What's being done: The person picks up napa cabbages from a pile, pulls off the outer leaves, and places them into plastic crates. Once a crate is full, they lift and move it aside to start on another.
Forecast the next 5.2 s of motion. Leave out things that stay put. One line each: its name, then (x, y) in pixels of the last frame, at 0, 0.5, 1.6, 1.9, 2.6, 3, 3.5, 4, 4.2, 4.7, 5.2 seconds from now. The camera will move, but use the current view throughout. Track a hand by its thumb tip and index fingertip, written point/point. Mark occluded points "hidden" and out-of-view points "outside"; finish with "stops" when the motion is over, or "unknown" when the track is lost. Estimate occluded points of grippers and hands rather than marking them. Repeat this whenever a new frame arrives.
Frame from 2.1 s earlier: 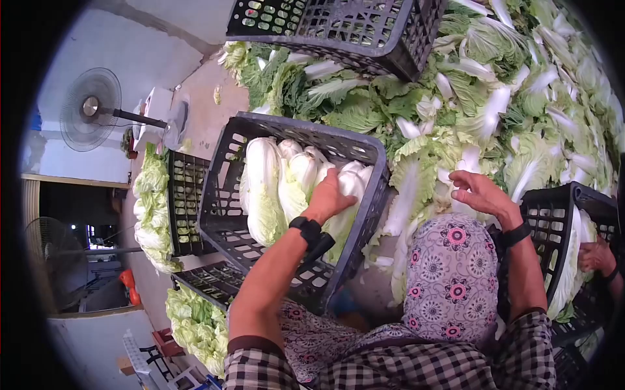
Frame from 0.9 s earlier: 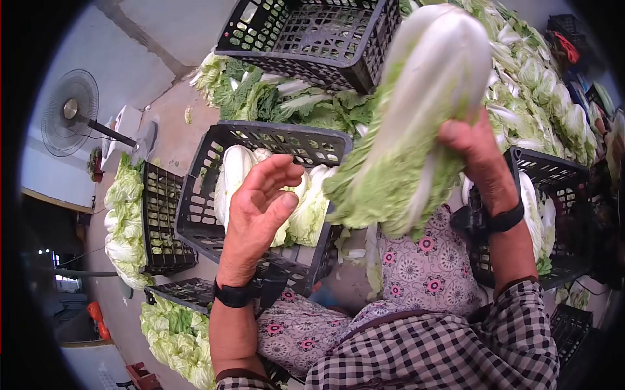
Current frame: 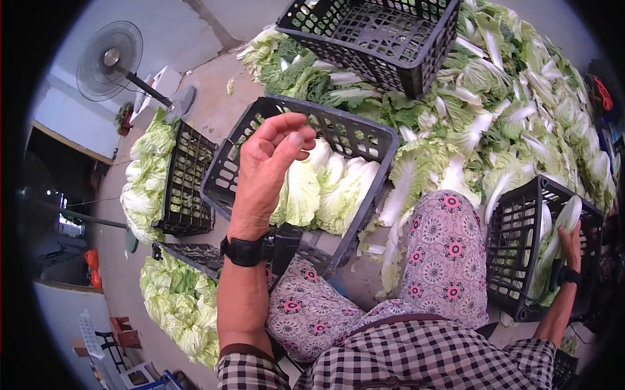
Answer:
large pale napa cabbage: (292, 145) (292, 145) (292, 145) (284, 160) (263, 161) (242, 143) (356, 150) (354, 128) (413, 115) (603, 205) (587, 238)
left hand: (300, 134)/(303, 119) (270, 125)/(275, 116) (253, 166)/(245, 158) (287, 164)/(264, 151) (255, 167)/(250, 156) (222, 169)/(219, 147) (305, 203)/(303, 149) (302, 185)/(292, 129) (326, 217)/(308, 116) (320, 210)/(322, 161) (303, 201)/(309, 161)
right hand: (564, 228)/(574, 214) (580, 198)/(590, 184) (471, 172)/(470, 153) (468, 177)/(466, 159) (457, 181)/(459, 165) (450, 164)/(454, 127) (392, 219)/(370, 115) (383, 194)/(370, 134) (449, 167)/(436, 117) (608, 210)/(605, 191) (597, 237)/(595, 230)

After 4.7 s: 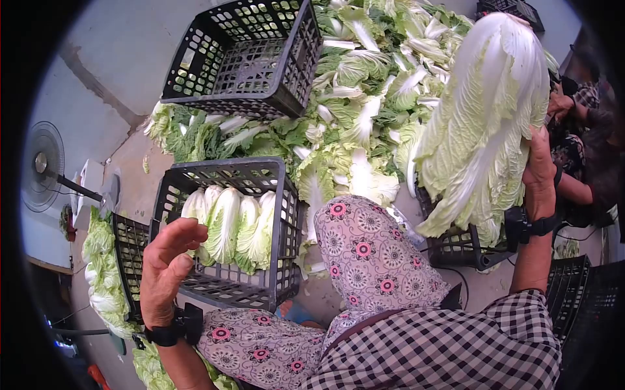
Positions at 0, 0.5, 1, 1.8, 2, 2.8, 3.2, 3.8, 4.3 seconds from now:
large pale napa cabbage: (485, 127) (503, 165) (496, 172) (494, 176) (489, 180) (489, 180) (489, 180) (489, 180) hidden
napa cabbage with brown stem end: (224, 224) (224, 224) (224, 224) (224, 224) (220, 224) (204, 213) (223, 177) (234, 179) (386, 111)
left hand: (191, 263)/(194, 222) (185, 259)/(189, 224) (159, 233)/(165, 220) (202, 221)/(199, 212) (214, 224)/(202, 212) (211, 220)/(201, 207) (217, 208)/(212, 169) (249, 218)/(224, 169) (232, 212)/(238, 199)
right hand: (522, 124)/(512, 108) (530, 153)/(526, 148) (522, 157)/(524, 150) (526, 175)/(528, 171) (534, 161)/(536, 155) (348, 153)/(338, 139) (267, 212)/(249, 129) (248, 220)/(237, 145) (398, 105)/(409, 72)

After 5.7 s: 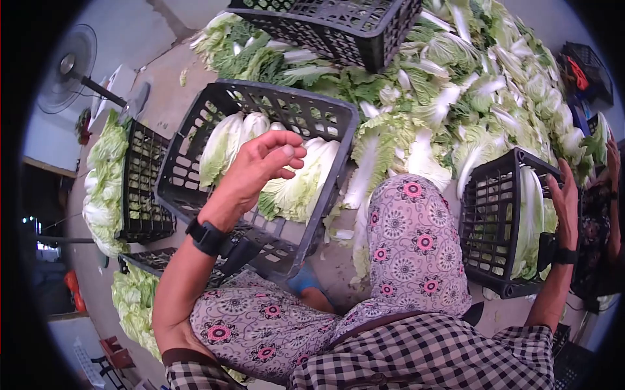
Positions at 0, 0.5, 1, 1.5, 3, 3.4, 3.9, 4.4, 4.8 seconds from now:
green and white napa cabbage: (296, 180) (296, 180) (296, 180) (296, 180) (270, 152) (265, 160) (225, 158) (171, 170) (433, 66)
left hand: (295, 146)/(299, 142) (258, 146)/(261, 144) (284, 153)/(285, 148) (323, 176)/(306, 152) (287, 160)/(271, 142) (288, 163)/(275, 149) (255, 160)/(241, 139) (221, 119)/(205, 75) (242, 139)/(254, 119)
right hand: (551, 177)/(562, 161) (396, 134)/(392, 107) (329, 147)/(319, 132) (327, 151)/(316, 134) (323, 151)/(315, 136) (322, 153)/(316, 139) (323, 151)/(316, 136) (250, 162)/(238, 88) (475, 50)/outside

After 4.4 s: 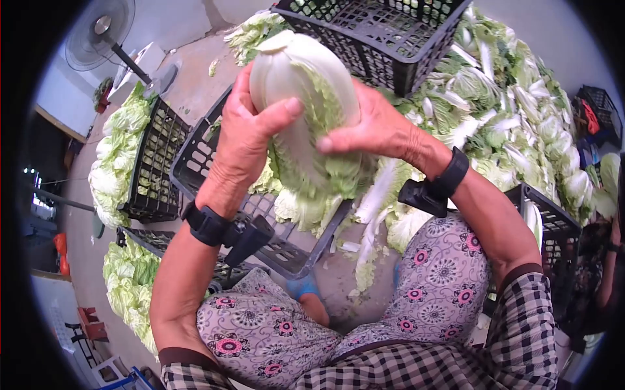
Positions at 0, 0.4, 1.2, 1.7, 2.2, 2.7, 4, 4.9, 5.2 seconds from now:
green and white napa cabbage: (311, 117) (483, 110) (541, 230) (558, 240) hidden hidden hidden hidden hidden
pale leafy napa cabbage: (330, 184) (330, 184) (330, 184) (330, 184) (330, 184) (330, 184) (329, 112) (480, 110) (561, 169)
left hand: (303, 102)/(278, 60) (303, 129)/(311, 115) (332, 160)/(332, 157) (340, 179)/(338, 174) (333, 189)/(332, 185) (310, 168)/(310, 166) (317, 97)/(303, 64) (285, 109)/(286, 106) (271, 137)/(271, 136)
right hand: (321, 149)/(308, 81) (518, 95)/(503, 44) (550, 228)/(554, 220) (566, 242)/(578, 235) (558, 219)/(567, 212) (472, 116)/(469, 93) (353, 143)/(347, 74) (502, 82)/(499, 54) (577, 165)/(581, 153)

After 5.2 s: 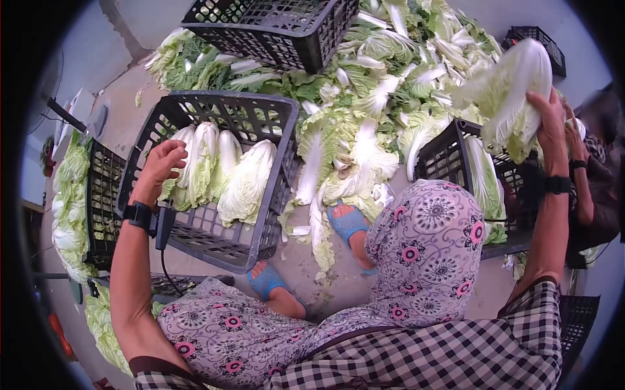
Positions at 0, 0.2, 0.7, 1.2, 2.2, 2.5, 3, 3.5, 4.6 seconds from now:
pale leafy napa cabbage: (510, 97) (541, 149) hidden hidden hidden hidden hidden hidden hidden
broad white napa cabbage: (247, 182) (247, 182) (247, 182) (247, 182) (252, 181) (251, 184) (179, 103) (179, 64) (527, 166)
left hand: (183, 148)/(186, 147) (194, 160)/(195, 156) (215, 175)/(215, 168) (235, 181)/(232, 174) (265, 169)/(245, 159) (263, 171)/(249, 162) (187, 104)/(188, 76) (194, 43)/(208, 23) (196, 122)/(199, 123)
right hand: (529, 91)/(532, 78) (552, 146)/(559, 131) (525, 124)/(528, 116) (331, 80)/(328, 64) (281, 119)/(280, 100) (282, 120)/(283, 102) (265, 74)/(283, 28) (238, 82)/(234, 20) (542, 156)/(542, 151)

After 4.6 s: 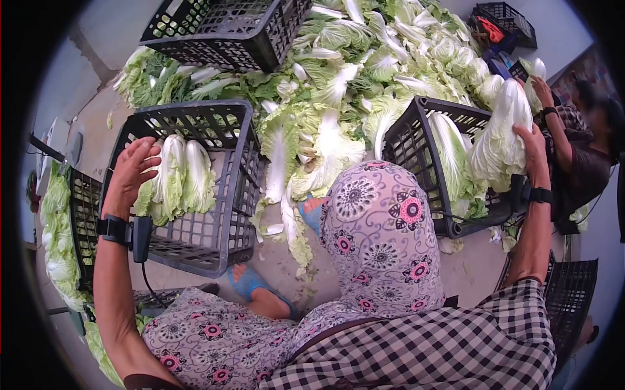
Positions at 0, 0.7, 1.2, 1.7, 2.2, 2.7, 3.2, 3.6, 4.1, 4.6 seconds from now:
broad white napa cabbage: (501, 136) (478, 163) hidden hidden hidden hidden hidden hidden hidden hidden
slender pale napa cabbage: (141, 178) (141, 178) (141, 178) (141, 178) (151, 178) (119, 163) (171, 57) (153, 79) (462, 51) (518, 156)
left hand: (148, 140)/(153, 140) (151, 158)/(154, 158) (134, 173)/(135, 175) (128, 180)/(124, 179) (150, 181)/(138, 182) (114, 173)/(111, 168) (148, 100)/(155, 62) (134, 130)/(163, 72) (132, 115)/(153, 98) (81, 134)/(93, 120)
right hand: (516, 125)/(516, 119) (472, 168)/(482, 152) (434, 76)/(428, 52) (214, 95)/(213, 73) (196, 110)/(200, 90) (193, 101)/(204, 77) (146, 119)/(154, 47) (133, 116)/(170, 39) (492, 33)/(477, 16) (527, 147)/(534, 134)

